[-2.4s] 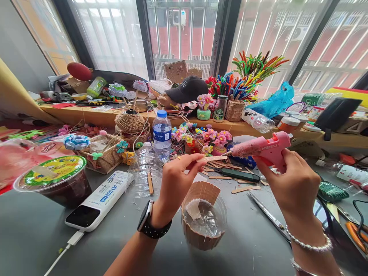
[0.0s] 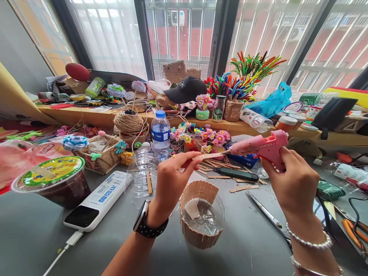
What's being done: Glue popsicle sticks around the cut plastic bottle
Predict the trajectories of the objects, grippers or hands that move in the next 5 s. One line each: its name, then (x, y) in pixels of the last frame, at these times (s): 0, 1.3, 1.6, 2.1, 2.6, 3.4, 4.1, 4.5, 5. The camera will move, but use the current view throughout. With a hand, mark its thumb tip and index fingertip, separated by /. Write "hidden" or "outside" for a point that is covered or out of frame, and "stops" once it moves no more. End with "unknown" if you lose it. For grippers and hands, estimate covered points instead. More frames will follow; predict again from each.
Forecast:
pink hot glue gun: (264, 146) (258, 148) (255, 148) (253, 149) (252, 149) (252, 149) (252, 149) (252, 149) (255, 148)
wooden popsicle stick: (209, 156) (213, 161) stops
left hand: (200, 160)/(201, 156) (207, 166)/(207, 159) stops
right hand: (263, 157)/(269, 151) (252, 160)/(263, 158) (248, 159)/(260, 160) (246, 160)/(257, 157) (247, 161)/(258, 162) (247, 160)/(257, 164) (247, 161)/(257, 162) (247, 161)/(258, 163) (250, 160)/(260, 158)

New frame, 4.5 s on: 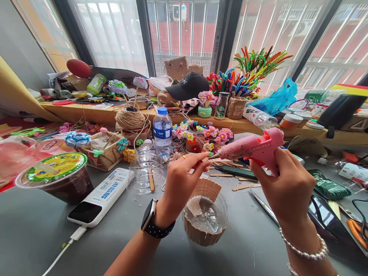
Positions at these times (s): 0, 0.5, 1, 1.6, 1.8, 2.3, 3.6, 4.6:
pink hot glue gun: (258, 146) (261, 146) (263, 146) (268, 146) (269, 145) (271, 146) (270, 146) (273, 145)
right hand: (252, 159)/(263, 161) (255, 158)/(265, 156) (258, 158)/(267, 158) (263, 157)/(268, 156) (265, 158)/(271, 154) (266, 158)/(274, 155) (267, 157)/(277, 149) (269, 155)/(280, 152)

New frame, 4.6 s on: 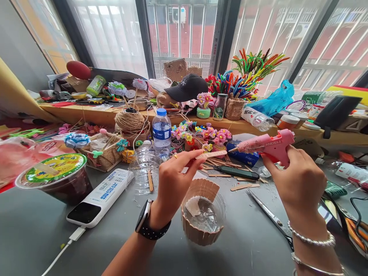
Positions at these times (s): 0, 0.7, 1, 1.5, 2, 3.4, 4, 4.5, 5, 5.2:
pink hot glue gun: (269, 146) (243, 176) (243, 179) stops
wooden popsicle stick: (211, 155) (211, 155) (213, 158) (221, 164) (214, 160) (213, 164) (214, 169) (222, 171) (222, 173) (220, 172)
left hand: (203, 160)/(204, 153) (201, 160)/(202, 150) (202, 161)/(204, 153) (215, 170)/(219, 163) (212, 171)/(215, 161) (209, 176)/(216, 169) (210, 169)/(214, 163) (216, 175)/(223, 168) (217, 177)/(223, 170) (220, 176)/(222, 166)
right hand: (266, 155)/(277, 152) (241, 181)/(238, 180) (239, 173)/(249, 181) (235, 171)/(230, 167) (219, 173)/(215, 173) (218, 173)/(217, 179) (222, 172)/(223, 174) (223, 173)/(222, 162) (223, 174)/(222, 170) (226, 173)/(225, 171)

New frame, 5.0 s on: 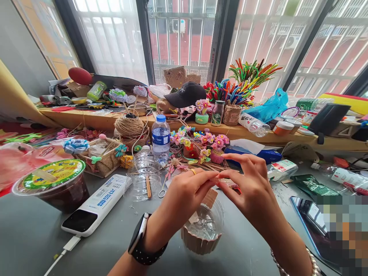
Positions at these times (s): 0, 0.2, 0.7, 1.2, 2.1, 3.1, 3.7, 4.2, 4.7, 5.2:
wooden popsicle stick: (220, 179) (217, 178) (219, 178) (215, 170) (209, 165) (210, 157) (201, 166) (202, 167) (241, 153) (251, 148)
left hand: (214, 183)/(220, 176) (217, 182)/(219, 172) (221, 183)/(222, 177) (215, 178)/(218, 171) (213, 181)/(220, 172) (203, 161)/(194, 155) (201, 161)/(194, 157) (203, 162)/(198, 156) (240, 211)/(228, 186) (218, 225)/(204, 218)
right hand: (221, 180)/(219, 176) (224, 179)/(222, 177) (225, 181)/(223, 178) (234, 174)/(236, 174) (223, 180)/(220, 180) (233, 176)/(228, 172) (227, 189)/(220, 177) (225, 185)/(220, 179) (258, 170)/(261, 164) (273, 160)/(273, 157)

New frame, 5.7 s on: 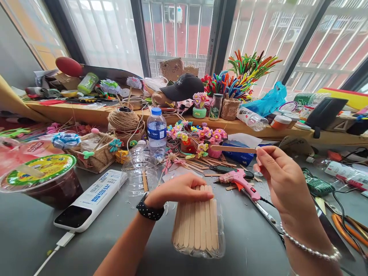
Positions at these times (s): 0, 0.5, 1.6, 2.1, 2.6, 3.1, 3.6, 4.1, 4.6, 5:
wooden popsicle stick: (236, 150) (228, 218) (213, 224) (211, 223) (212, 223) (211, 223) (211, 224) (210, 227) stops
cut plastic bottle covered with popsicle sticks: (199, 222) (195, 229) (193, 223) stops
left hand: (215, 197)/(195, 197) (215, 198)/(194, 194) (218, 189)/(195, 190) (217, 189)/(196, 189) (217, 188)/(196, 189) (218, 192)/(197, 192) (220, 204)/(203, 201) (219, 211)/(205, 202) (220, 209)/(203, 201) (221, 206)/(198, 199)
right hand: (258, 149)/(257, 153) (238, 184)/(246, 189) (217, 192)/(224, 193) (216, 192)/(223, 193) (215, 192)/(224, 193) (215, 194)/(223, 195) (214, 193)/(222, 195) stops

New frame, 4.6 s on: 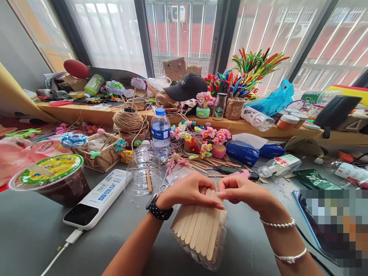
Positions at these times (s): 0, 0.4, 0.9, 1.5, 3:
wooden popsicle stick: (214, 228) (214, 228) (211, 237) (215, 219) (214, 211)
cut plastic bottle covered with popsicle sticks: (200, 228) (199, 227) (197, 233) (204, 218) (203, 211)
left hand: (226, 212)/(208, 202) (227, 209)/(203, 200) (223, 214)/(197, 205) (219, 198)/(196, 195) (217, 190)/(197, 189)
right hand: (219, 196)/(227, 199) (219, 195)/(226, 199) (215, 199)/(221, 203) (217, 187)/(216, 188) (209, 219)/(211, 210)

